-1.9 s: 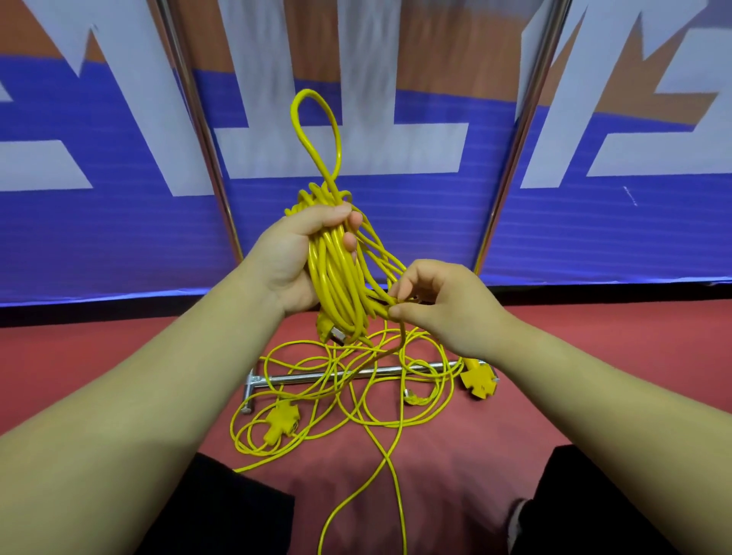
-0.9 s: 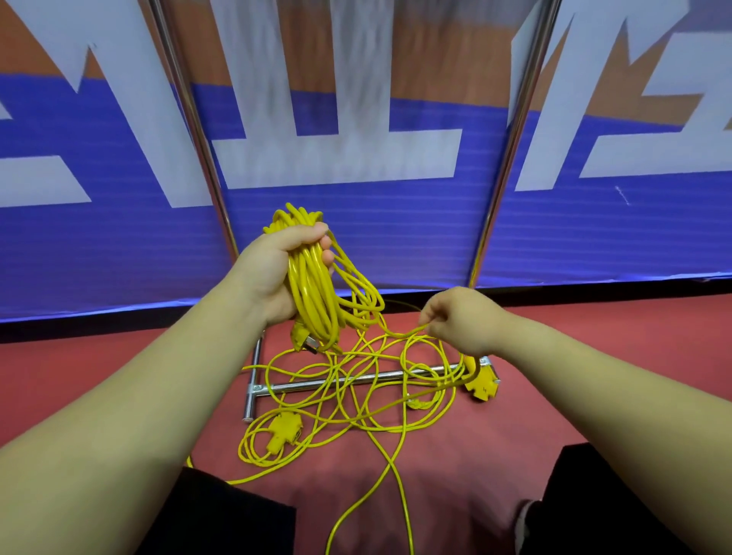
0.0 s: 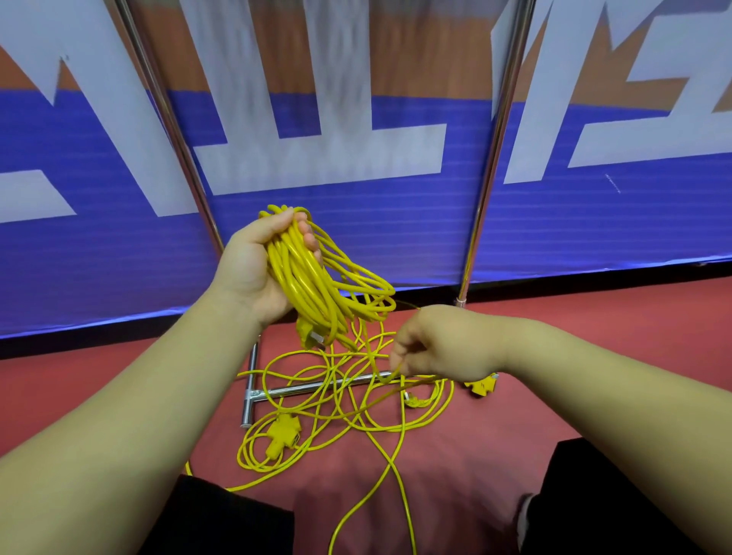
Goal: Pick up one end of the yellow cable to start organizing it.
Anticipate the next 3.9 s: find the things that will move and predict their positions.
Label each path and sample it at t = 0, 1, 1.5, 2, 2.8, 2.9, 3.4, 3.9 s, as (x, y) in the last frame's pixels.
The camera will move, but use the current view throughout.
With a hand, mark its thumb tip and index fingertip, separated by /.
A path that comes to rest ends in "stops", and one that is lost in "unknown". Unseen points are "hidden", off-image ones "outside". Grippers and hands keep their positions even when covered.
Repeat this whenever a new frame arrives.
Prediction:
yellow extension cable with multi-socket head: (315, 280) (387, 330) (391, 346) (350, 287) (257, 261) (261, 263) (298, 318) (374, 321)
left hand: (298, 211)/(308, 215) (411, 299)/(419, 295) (422, 329)/(426, 319) (372, 256)/(370, 250) (252, 199)/(251, 213) (235, 204)/(234, 216) (333, 299)/(332, 299) (404, 310)/(413, 278)
right hand: (401, 364)/(392, 365) (414, 273)/(427, 260) (412, 288)/(426, 273) (421, 280)/(451, 275) (340, 361)/(326, 339) (349, 345)/(331, 338) (397, 238)/(404, 216) (432, 221)/(438, 199)

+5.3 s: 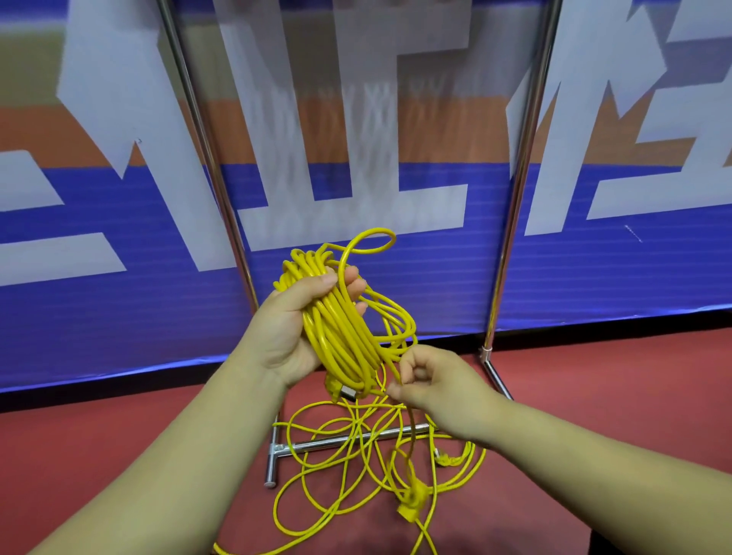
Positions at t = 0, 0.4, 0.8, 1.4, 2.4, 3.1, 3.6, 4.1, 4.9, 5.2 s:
yellow extension cable with multi-socket head: (341, 323) (319, 329) (322, 330) (400, 380) (445, 409) (402, 370) (352, 348) (326, 365) (403, 361) (414, 359)
left hand: (336, 278)/(350, 268) (318, 280)/(321, 282) (320, 275)/(325, 281) (418, 339)/(420, 347) (478, 371)/(481, 361) (418, 329)/(428, 332) (362, 302)/(364, 300) (355, 329)/(353, 331) (430, 320)/(426, 319) (444, 323)/(444, 325)
right hand: (391, 392)/(410, 385) (454, 355)/(456, 351) (451, 390)/(447, 384) (451, 343)/(447, 341) (464, 329)/(464, 321) (465, 336)/(469, 328) (430, 447)/(429, 420) (440, 351)/(435, 342) (457, 355)/(463, 356) (453, 362)/(456, 357)

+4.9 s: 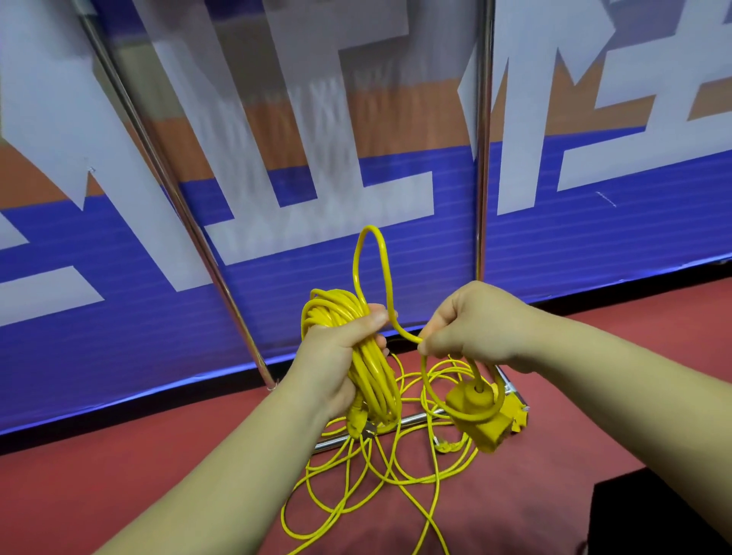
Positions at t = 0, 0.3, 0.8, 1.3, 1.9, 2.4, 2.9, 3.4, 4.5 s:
yellow extension cable with multi-socket head: (366, 360) (376, 357) (341, 346) (324, 342) (305, 345) (315, 345) (316, 345) (314, 347) (338, 348)
left hand: (387, 317)/(389, 315) (402, 319)/(402, 320) (342, 290)/(344, 298) (312, 278)/(318, 292) (296, 286)/(299, 295) (312, 288)/(314, 296) (321, 294)/(322, 297) (328, 303)/(333, 301) (360, 312)/(360, 310)
right hand: (418, 349)/(424, 349) (415, 356)/(418, 350) (422, 390)/(417, 371) (382, 376)/(377, 362) (414, 332)/(400, 337) (393, 381)/(367, 343) (394, 333)/(388, 318) (408, 318)/(400, 325) (421, 309)/(410, 299)

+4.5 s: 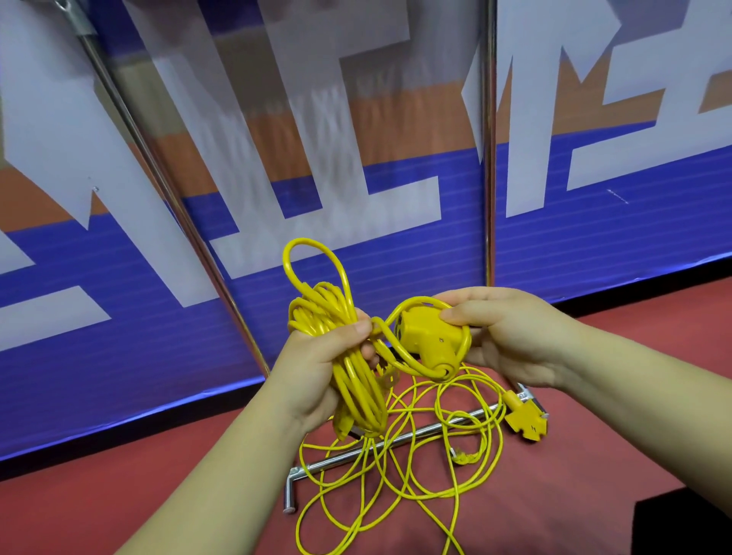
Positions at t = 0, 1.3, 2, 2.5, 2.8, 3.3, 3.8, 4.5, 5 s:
yellow extension cable with multi-socket head: (352, 364) (342, 353) (328, 345) (331, 337) (323, 321) (342, 350) (326, 355) (332, 364) (344, 364)
left hand: (374, 326)/(374, 324) (348, 310)/(349, 304) (350, 307)/(342, 301) (351, 302)/(346, 297) unknown
right hand: (438, 320)/(424, 309) (429, 345)/(392, 318) (439, 342)/(428, 240) (449, 355)/(419, 259) (453, 358)/(401, 284) (430, 305)/(414, 265) (476, 273)/(465, 245) (408, 394)/(418, 367) (389, 397)/(402, 379)

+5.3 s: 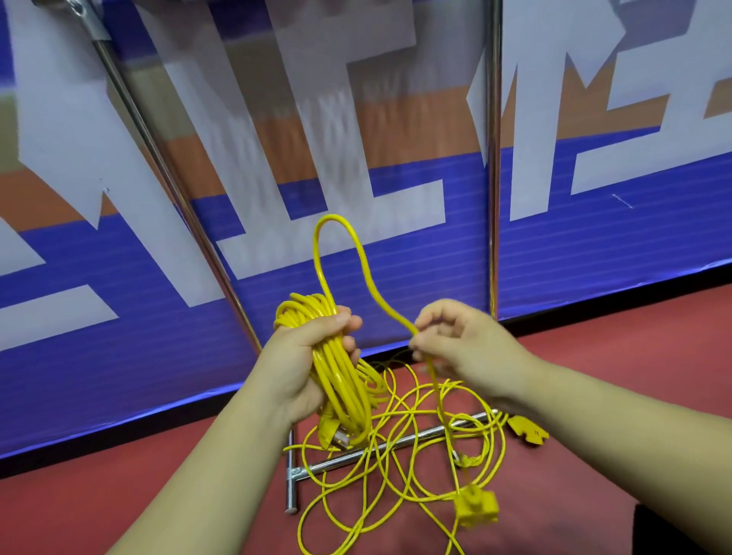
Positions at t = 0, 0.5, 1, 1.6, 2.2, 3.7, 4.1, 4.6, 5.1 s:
yellow extension cable with multi-socket head: (340, 372) (334, 378) (359, 390) (324, 341) (339, 381) (357, 356) (321, 377) (345, 389) (390, 409)
left hand: (352, 318)/(353, 314) (343, 331)/(347, 323) (379, 343)/(375, 330) (308, 284)/(313, 286) (349, 330)/(356, 336) (376, 318)/(367, 303) (334, 341)/(343, 342) (354, 349)/(370, 349) (414, 377)/(425, 375)
right hand: (414, 343)/(419, 331) (456, 331)/(457, 332) (418, 353)/(424, 344) (443, 405)/(445, 394) (470, 349)/(462, 348) (484, 370)/(492, 359) (488, 314)/(486, 310) (461, 366)/(455, 365) (447, 372)/(450, 359)

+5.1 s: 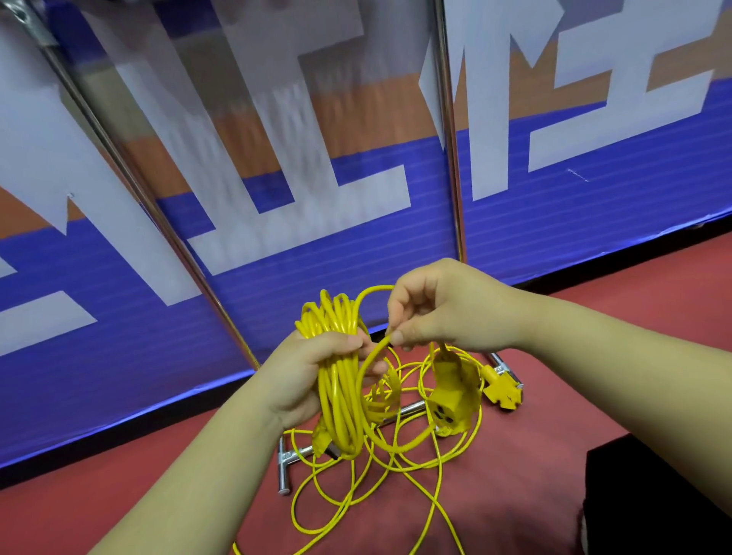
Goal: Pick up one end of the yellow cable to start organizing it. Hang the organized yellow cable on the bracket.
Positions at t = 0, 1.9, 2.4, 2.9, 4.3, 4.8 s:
yellow extension cable with multi-socket head: (343, 375) (336, 402) (347, 395) (353, 379) (370, 342) (370, 369)
right hand: (394, 338)/(394, 326) (372, 394)/(340, 284) (379, 380)/(337, 269) (387, 363)/(349, 259) (398, 287)/(390, 196) (384, 336)/(342, 229)

